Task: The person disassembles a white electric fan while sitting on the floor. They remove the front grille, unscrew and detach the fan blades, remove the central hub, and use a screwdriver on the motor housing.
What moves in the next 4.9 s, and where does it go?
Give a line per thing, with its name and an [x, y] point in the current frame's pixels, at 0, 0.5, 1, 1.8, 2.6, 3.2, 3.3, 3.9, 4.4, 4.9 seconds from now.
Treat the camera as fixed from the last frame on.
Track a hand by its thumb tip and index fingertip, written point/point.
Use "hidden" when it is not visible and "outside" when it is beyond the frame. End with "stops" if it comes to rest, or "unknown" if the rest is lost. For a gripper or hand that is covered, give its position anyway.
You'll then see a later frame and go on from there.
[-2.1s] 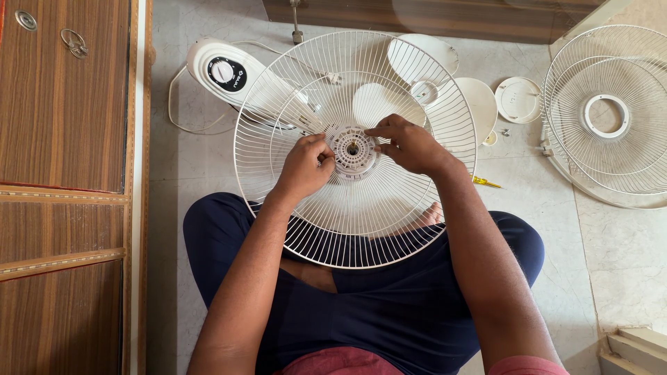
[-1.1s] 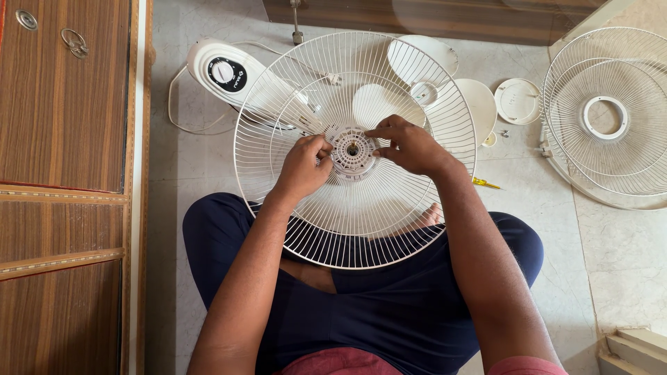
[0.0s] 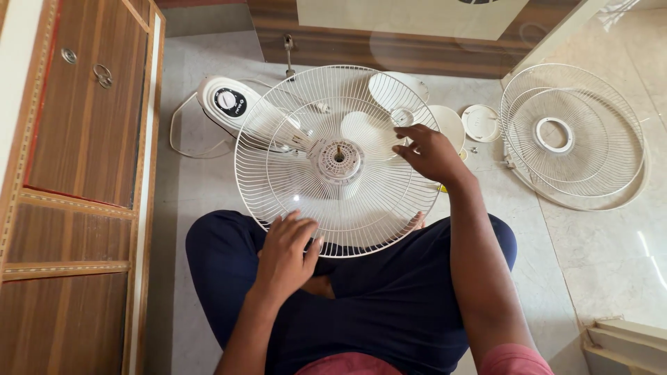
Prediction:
white plastic lock nut: [339, 159] [339, 159] [339, 159] [339, 159] [339, 159] [339, 159] [339, 159] [339, 159] [355, 159] [355, 162]
left hand: [320, 237]/[315, 223] [350, 312]/[345, 297] [370, 270]/[354, 249] [360, 290]/[345, 238] [360, 303]/[354, 285] [364, 295]/[350, 275] [362, 289]/[349, 272] [329, 140]/[326, 126] [336, 161]/[341, 138] [341, 173]/[341, 145]
right hand: [395, 151]/[396, 132] [454, 184]/[456, 184] [391, 256]/[391, 246] [377, 249]/[388, 230] [385, 311]/[408, 314] [366, 313]/[371, 303] [366, 311]/[367, 300] [384, 150]/[388, 141] [370, 172]/[370, 151] [368, 175]/[364, 150]

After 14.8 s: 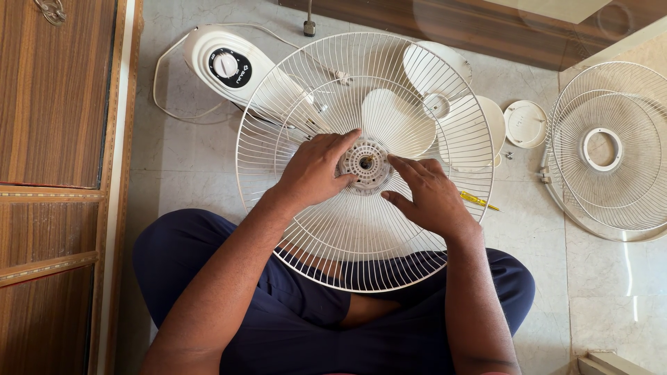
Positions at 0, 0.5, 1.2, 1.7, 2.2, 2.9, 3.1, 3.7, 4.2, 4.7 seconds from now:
left hand: [357, 182]/[359, 129] [357, 183]/[360, 130] [356, 181]/[357, 129] [357, 181]/[358, 129] [357, 182]/[359, 130] [357, 180]/[359, 127] [357, 180]/[358, 130] [359, 198]/[366, 137] [362, 193]/[369, 140] [360, 197]/[366, 145]

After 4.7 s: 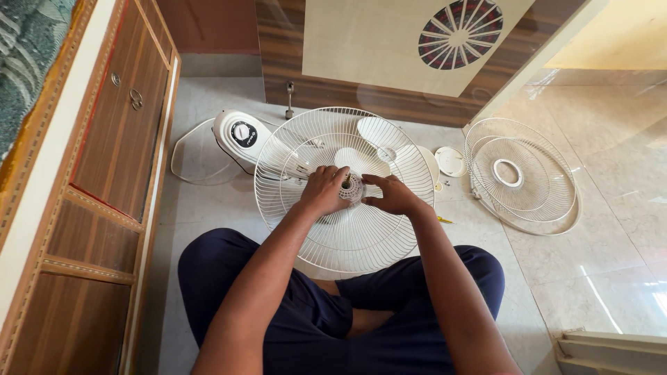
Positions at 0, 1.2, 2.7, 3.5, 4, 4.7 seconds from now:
white plastic lock nut: [349, 186] [346, 172] [347, 149] [383, 160] [419, 181] [390, 197]
left hand: [349, 206]/[346, 167] [345, 202]/[345, 158] [328, 141]/[356, 162] [327, 152]/[353, 179] [286, 123]/[308, 139] [300, 127]/[313, 141]
right hand: [362, 202]/[363, 177] [363, 193]/[362, 170] [375, 174]/[378, 149] [397, 170]/[395, 164] [433, 187]/[432, 187] [413, 191]/[411, 196]

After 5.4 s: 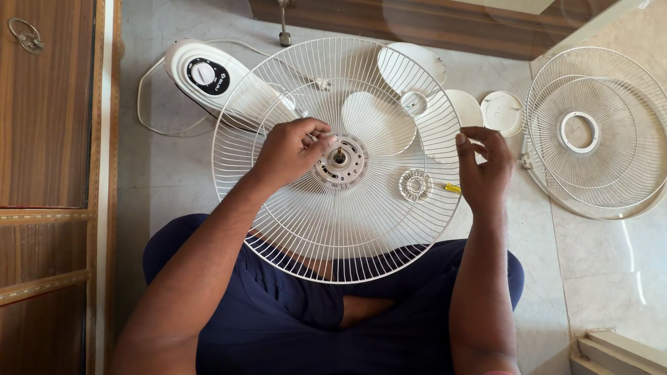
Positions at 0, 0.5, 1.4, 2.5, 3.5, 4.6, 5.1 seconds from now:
white wire rear fan grille: [340, 160] [332, 156] [329, 155] [331, 151] [329, 146] [333, 141] [367, 105]
left hand: [335, 141]/[331, 132] [335, 150]/[338, 142] [274, 104]/[265, 85] [223, 110]/[224, 116] [217, 98]/[221, 104] [179, 60]/[198, 70] [220, 77]/[238, 80]
right hand: [461, 135]/[467, 132] [454, 138]/[458, 126] [457, 138]/[461, 125] [453, 135]/[453, 128] [461, 132]/[459, 126] [478, 137]/[458, 136] [508, 137]/[481, 134]

